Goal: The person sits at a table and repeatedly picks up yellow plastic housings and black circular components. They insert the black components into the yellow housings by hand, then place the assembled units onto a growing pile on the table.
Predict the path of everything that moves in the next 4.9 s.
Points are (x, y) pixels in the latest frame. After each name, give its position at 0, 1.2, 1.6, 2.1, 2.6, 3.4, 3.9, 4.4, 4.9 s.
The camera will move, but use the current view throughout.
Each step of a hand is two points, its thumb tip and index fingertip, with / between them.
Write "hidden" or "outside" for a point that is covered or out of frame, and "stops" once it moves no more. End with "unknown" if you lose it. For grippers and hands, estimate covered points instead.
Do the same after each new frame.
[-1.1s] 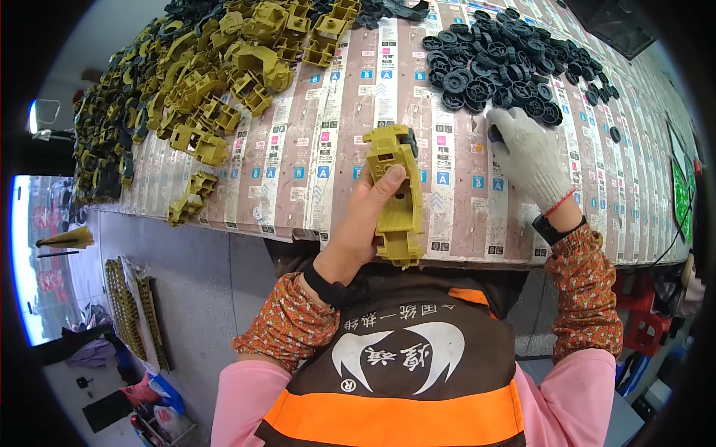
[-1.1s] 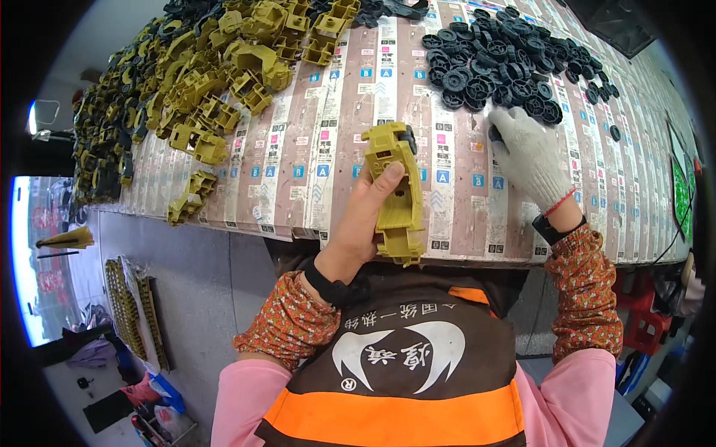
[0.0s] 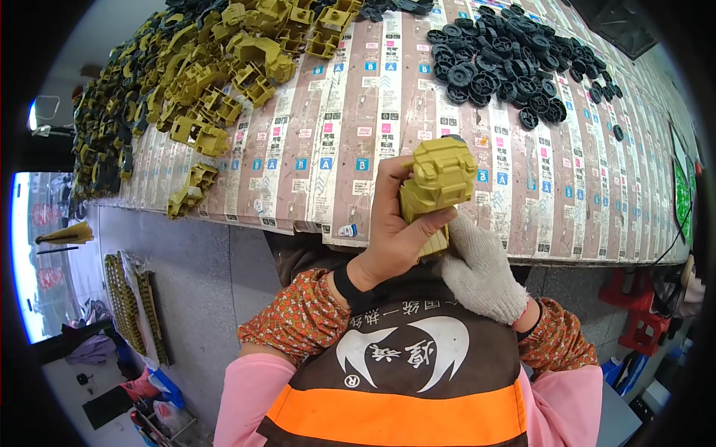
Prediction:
yellow plastic housing: (433, 194) (381, 173) (369, 189) (372, 197) (375, 196) (380, 191) (373, 193) (424, 207) (398, 211)
left hand: (451, 211)/(423, 161) (379, 147)/(383, 127) (370, 169)/(361, 148) (378, 184)/(357, 156) (382, 186)/(360, 154) (390, 179)/(372, 144) (378, 173)/(373, 150) (429, 180)/(428, 166) (404, 187)/(410, 179)
right hand: (449, 254)/(434, 206) (573, 138)/(574, 129) (619, 128)/(629, 120) (606, 67)/(606, 66) (568, 56)/(563, 46) (594, 121)/(594, 107) (568, 135)/(562, 106) (574, 139)/(576, 121) (537, 290)/(536, 291)

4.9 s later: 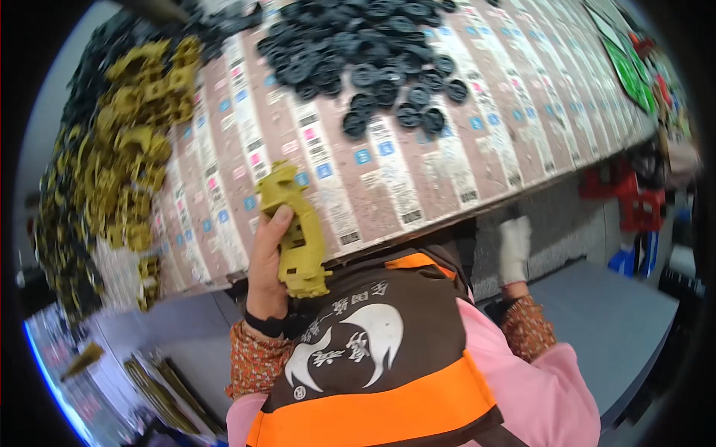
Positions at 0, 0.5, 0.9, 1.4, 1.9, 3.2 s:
yellow plastic housing: (295, 230) (341, 193) (346, 193) (353, 190) (343, 187) (329, 244)
black plastic wheel: hidden hidden hidden hidden (445, 93) (346, 204)
left hand: (287, 208)/(297, 193) (346, 169)/(341, 145) (355, 172)/(347, 146) (362, 169)/(349, 140) (349, 166)/(341, 141) (345, 239)/(301, 180)
right hand: (500, 228)/(500, 229) (470, 258)/(465, 255) (488, 248)/(485, 240) (494, 125)/(492, 102) (453, 97)/(455, 87) (361, 229)/(352, 193)

